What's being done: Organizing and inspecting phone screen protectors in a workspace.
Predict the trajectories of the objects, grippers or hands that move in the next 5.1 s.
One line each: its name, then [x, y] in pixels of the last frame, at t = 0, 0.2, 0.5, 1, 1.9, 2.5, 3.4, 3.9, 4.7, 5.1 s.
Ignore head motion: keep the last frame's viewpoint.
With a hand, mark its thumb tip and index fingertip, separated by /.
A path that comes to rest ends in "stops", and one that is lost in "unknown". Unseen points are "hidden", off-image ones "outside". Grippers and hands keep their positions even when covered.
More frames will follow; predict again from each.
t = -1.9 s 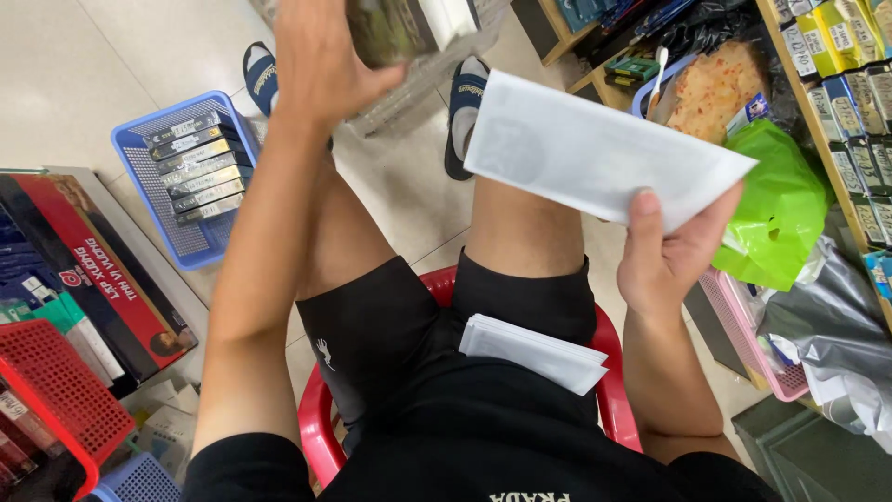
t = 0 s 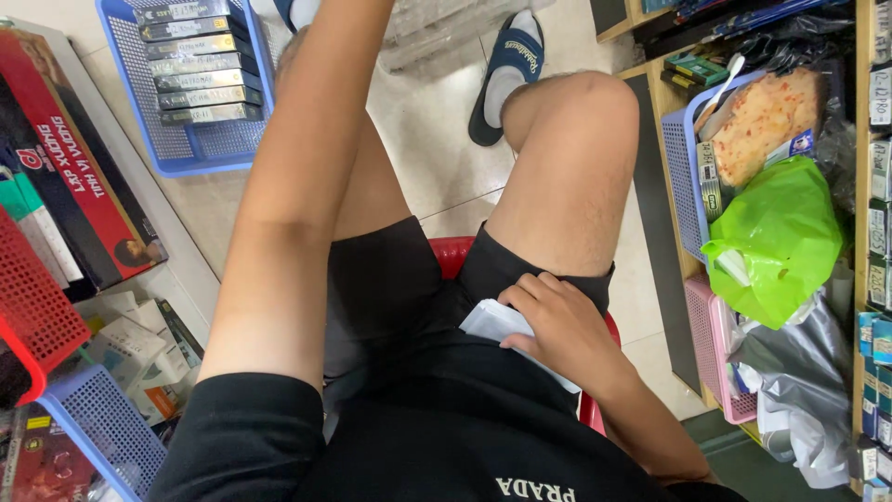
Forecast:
white protector sleeve: [505, 329] [513, 335] [545, 328] [622, 400] outside [508, 496] [528, 459] outside [456, 366] [478, 385]
black glass screen protector: hidden hidden hidden hidden hidden hidden [621, 457] outside [714, 475] [529, 409]
right hand: [503, 346]/[506, 306] [509, 337]/[511, 304] [542, 316]/[555, 285] [664, 391]/[738, 393] outside outside [655, 465]/[670, 464] outside outside [637, 424]/[649, 414]

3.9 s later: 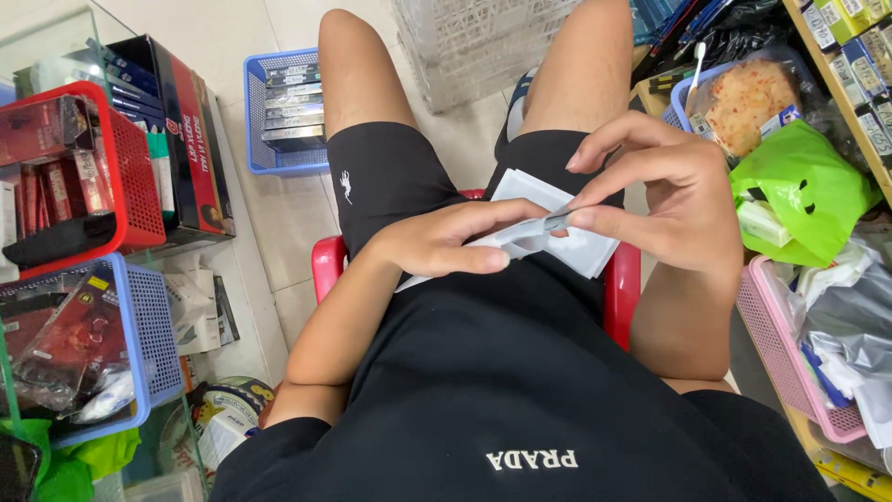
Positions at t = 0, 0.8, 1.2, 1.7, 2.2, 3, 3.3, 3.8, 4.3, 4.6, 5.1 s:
white protector sleeve: [495, 247] [455, 189] [472, 196] [447, 217] [443, 214] [466, 253] [475, 228] [496, 180] [479, 222] [483, 232] [484, 229]
black glass screen protector: [555, 222] [668, 166] [513, 190] [488, 146] [475, 136] [525, 186] [537, 189] [606, 164] [708, 169] [669, 216] [626, 207]
left hand: [505, 264]/[550, 225] [449, 165]/[508, 141] [454, 174]/[527, 158] [440, 165]/[518, 156] [429, 158]/[486, 149] [471, 191]/[544, 213] [492, 198]/[549, 211] [493, 200]/[511, 201] [482, 204]/[488, 196] [500, 220]/[502, 199] [492, 220]/[492, 202]
right hand: [572, 227]/[578, 204] [803, 129]/[784, 125] [580, 118]/[590, 116] [536, 217]/[549, 148] [475, 298]/[441, 225] [577, 221]/[515, 117] [549, 182]/[556, 96] [615, 153]/[645, 128] [770, 177]/[865, 154] [727, 215]/[801, 182] [672, 212]/[732, 183]

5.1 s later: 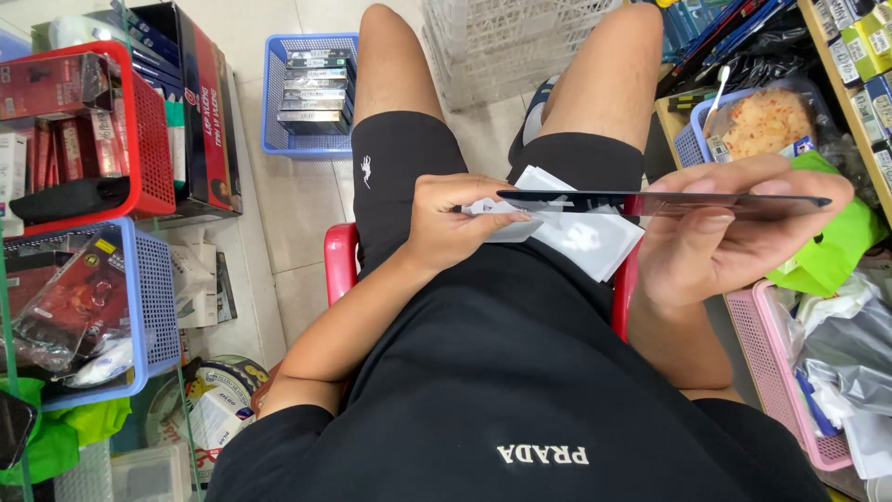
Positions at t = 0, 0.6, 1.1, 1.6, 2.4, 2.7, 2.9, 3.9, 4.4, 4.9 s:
white protector sleeve: [507, 220] [510, 218] [517, 215] [522, 219] [517, 213] [512, 216] [506, 206] [539, 106] [521, 138] [646, 11]
black glass screen protector: [662, 204] [651, 198] [678, 210] [638, 198] [576, 183] [530, 199] hidden hidden hidden hidden
left hand: [516, 212]/[517, 193] [516, 208]/[521, 188] [520, 207]/[524, 193] [520, 210]/[522, 193] [521, 204]/[518, 187] [519, 207]/[520, 193] [518, 204]/[518, 187] [482, 36]/[489, 53] unknown
right hand: [711, 210]/[773, 186] [687, 196]/[759, 174] [722, 208]/[824, 190] [668, 188]/[754, 175] [630, 183]/[704, 160] [549, 212]/[554, 179] [538, 209]/[532, 185] [555, 119]/[571, 94] [549, 140]/[556, 127] [676, 16]/outside

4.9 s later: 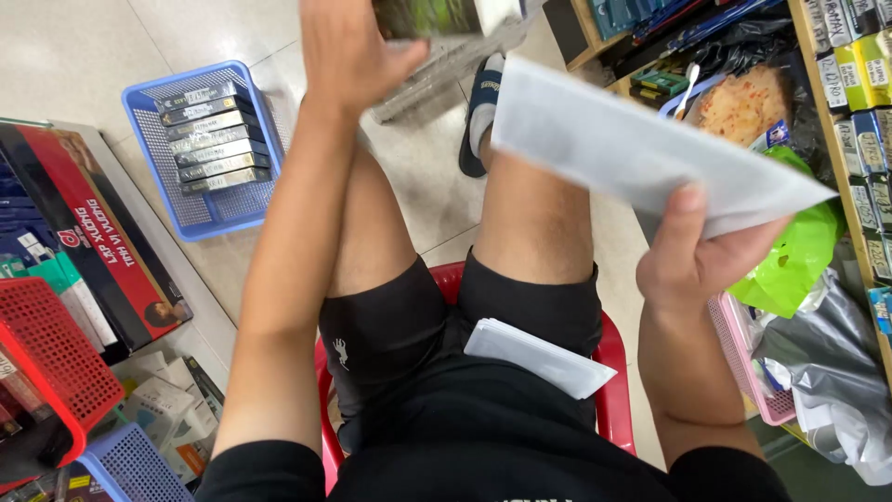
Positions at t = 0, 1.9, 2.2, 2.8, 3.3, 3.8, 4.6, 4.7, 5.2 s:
white protector sleeve: [538, 357] [538, 357] [529, 359] [497, 403] outside outside outside outside outside
right hand: [684, 194]/[743, 168] [495, 328]/[482, 291] [510, 317]/[505, 284] [576, 358]/[599, 338] outside outside outside outside outside

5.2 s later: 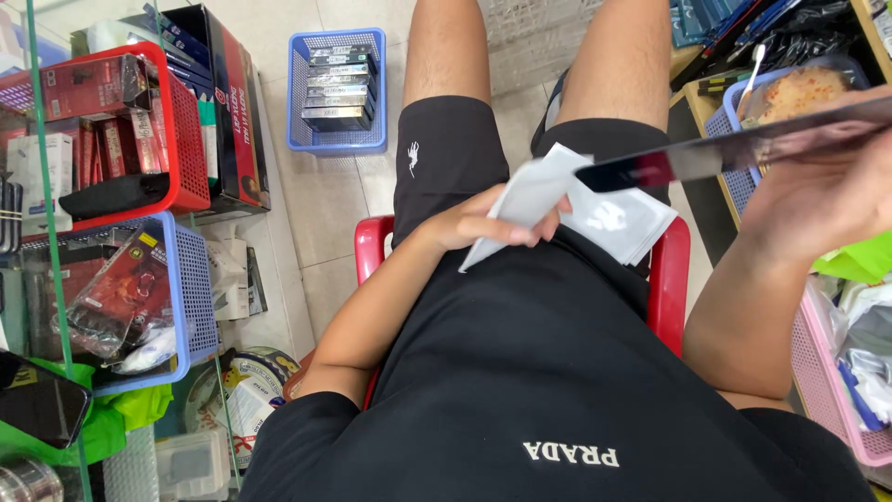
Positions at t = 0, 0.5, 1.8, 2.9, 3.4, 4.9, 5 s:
white protector sleeve: [524, 204] [500, 185] [496, 194] [559, 195] [553, 175] [565, 172] [546, 164]
black glass screen protector: [732, 149] [544, 201] [538, 167] [655, 180] hidden [631, 234] [634, 235]
left hand: [521, 241]/[568, 211] [494, 207]/[570, 191] [493, 159]/[543, 160] [534, 199]/[561, 197] [515, 173]/[528, 168] [558, 178]/[557, 168] [545, 171]/[543, 162]
right hand: [826, 138]/[790, 133] [599, 130]/[596, 120] [561, 293]/[496, 234] [712, 156]/[691, 148] [642, 208]/[625, 198] [652, 177]/[637, 175] [696, 175]/[658, 178]

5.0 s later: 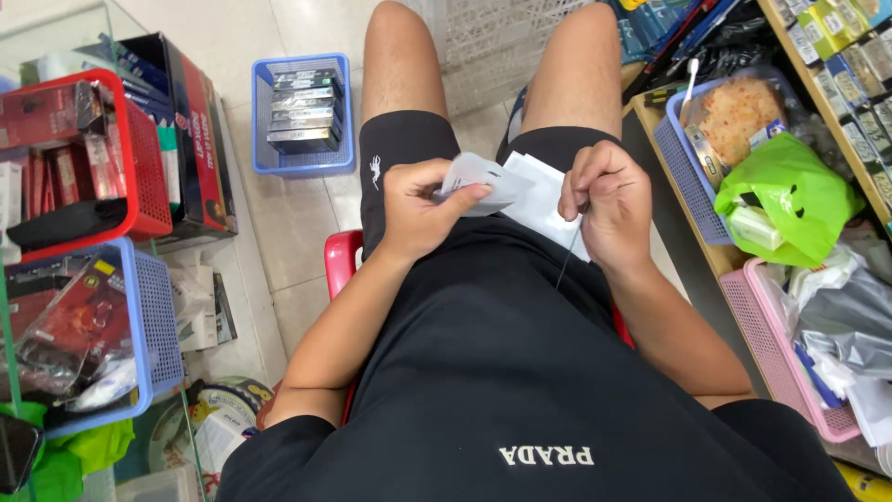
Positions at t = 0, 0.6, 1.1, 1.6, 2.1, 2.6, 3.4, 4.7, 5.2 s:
white protector sleeve: [482, 184] [478, 215] [486, 225] [488, 221] [510, 212] [495, 199] [486, 192] [552, 100] [579, 97]
black glass screen protector: [571, 244] [677, 179] [656, 203] [652, 198] [610, 165] [532, 155] [510, 180] hidden hidden
left hand: [485, 190]/[482, 182] [492, 220]/[489, 211] [511, 233]/[506, 222] [510, 229]/[504, 215] [495, 215]/[491, 205] [475, 195]/[474, 191] [482, 199]/[478, 170] outside unknown
right hand: [616, 184]/[588, 189] [730, 170]/[761, 137] [742, 204]/[815, 173] [737, 200]/[803, 172] [698, 152]/[731, 148] [566, 140]/[615, 116] [520, 189]/[523, 167] [577, 101]/[589, 89] [607, 89]/[637, 74]

